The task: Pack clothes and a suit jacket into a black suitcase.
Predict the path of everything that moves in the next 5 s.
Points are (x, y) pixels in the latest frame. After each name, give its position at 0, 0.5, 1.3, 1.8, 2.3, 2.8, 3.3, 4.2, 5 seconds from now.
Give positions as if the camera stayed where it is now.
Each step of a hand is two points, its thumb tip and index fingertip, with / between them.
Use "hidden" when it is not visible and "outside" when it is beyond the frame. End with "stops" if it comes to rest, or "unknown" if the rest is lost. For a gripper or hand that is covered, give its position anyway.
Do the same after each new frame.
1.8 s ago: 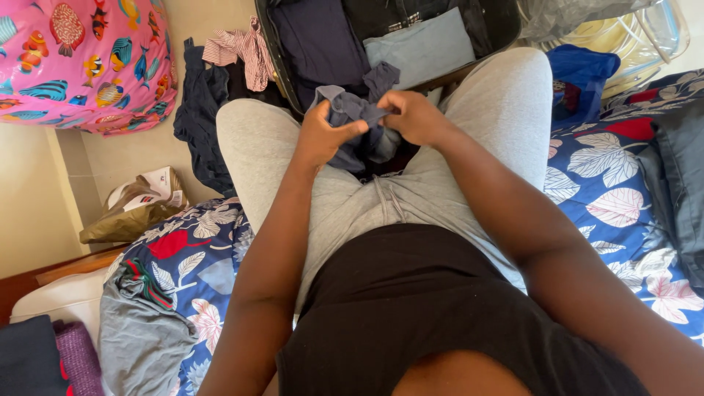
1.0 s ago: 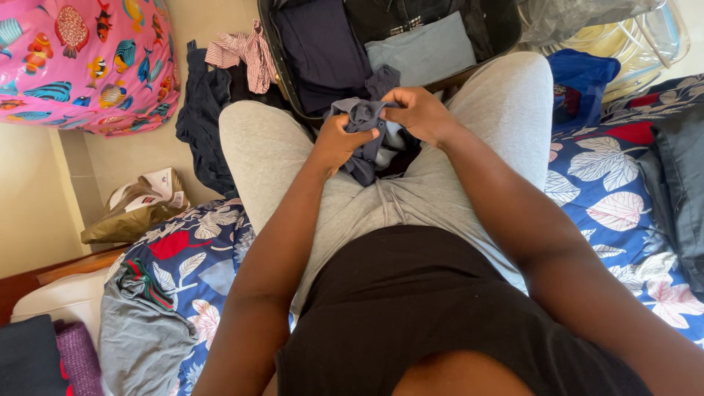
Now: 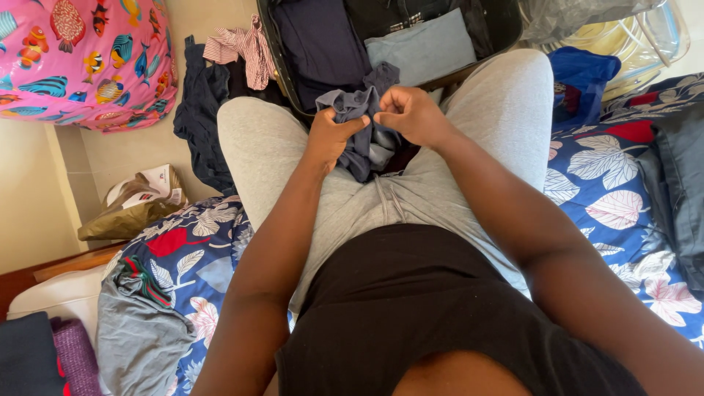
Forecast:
left hand: (366, 119)/(363, 115) (366, 119)/(363, 116) (365, 120)/(361, 120) (364, 124)/(362, 118) (370, 121)/(364, 126) (363, 117)/(362, 120) (359, 117)/(356, 112) (358, 115)/(355, 105) (352, 115)/(351, 109)
right hand: (377, 118)/(386, 115) (374, 120)/(382, 116) (377, 121)/(375, 120) (374, 125)/(380, 123) (369, 121)/(383, 117) (362, 121)/(375, 120) (363, 124)/(374, 121) (366, 119)/(375, 118) (360, 126)/(368, 114)

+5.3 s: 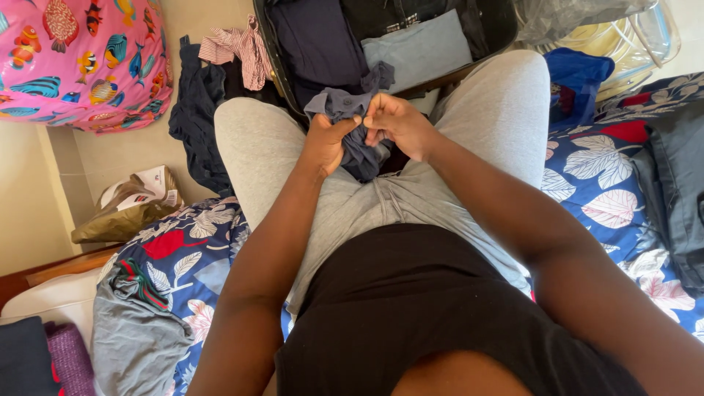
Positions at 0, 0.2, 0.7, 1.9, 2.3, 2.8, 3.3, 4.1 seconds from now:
right hand: (366, 118)/(372, 118) (367, 114)/(368, 119) (361, 135)/(366, 110) (380, 106)/(371, 111) (387, 116)/(391, 115) (390, 120)/(400, 119) (377, 108)/(381, 108) (375, 111)/(375, 114)

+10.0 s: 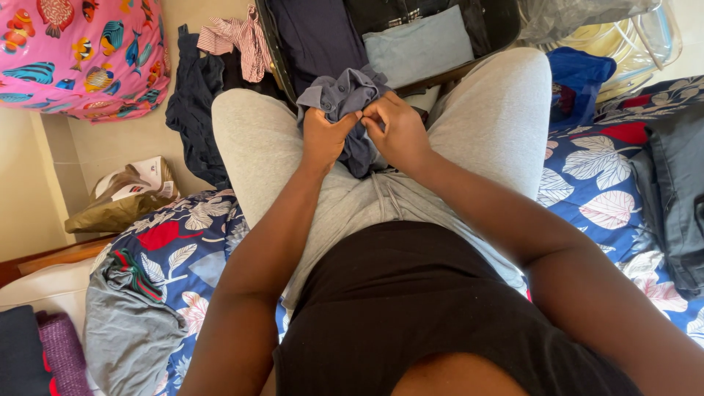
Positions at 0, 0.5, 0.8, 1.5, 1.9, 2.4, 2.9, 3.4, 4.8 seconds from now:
blue-gray buttoned shirt: (349, 112) (349, 112) (350, 110) (350, 111) (352, 110) (352, 112) (350, 111) (348, 110) (306, 121)
left hand: (359, 113)/(355, 101) (358, 114)/(356, 104) (359, 112)/(352, 95) (358, 118)/(355, 104) (362, 116)/(355, 101) (360, 120)/(357, 106) (357, 117)/(354, 102) (350, 106)/(342, 86) (292, 129)/(287, 105)
right hand: (364, 122)/(369, 117) (364, 117)/(369, 119) (363, 124)/(367, 113) (361, 127)/(366, 121) (365, 121)/(369, 118) (366, 131)/(370, 122) (365, 120)/(367, 115) (370, 116)/(375, 104) (362, 115)/(371, 72)

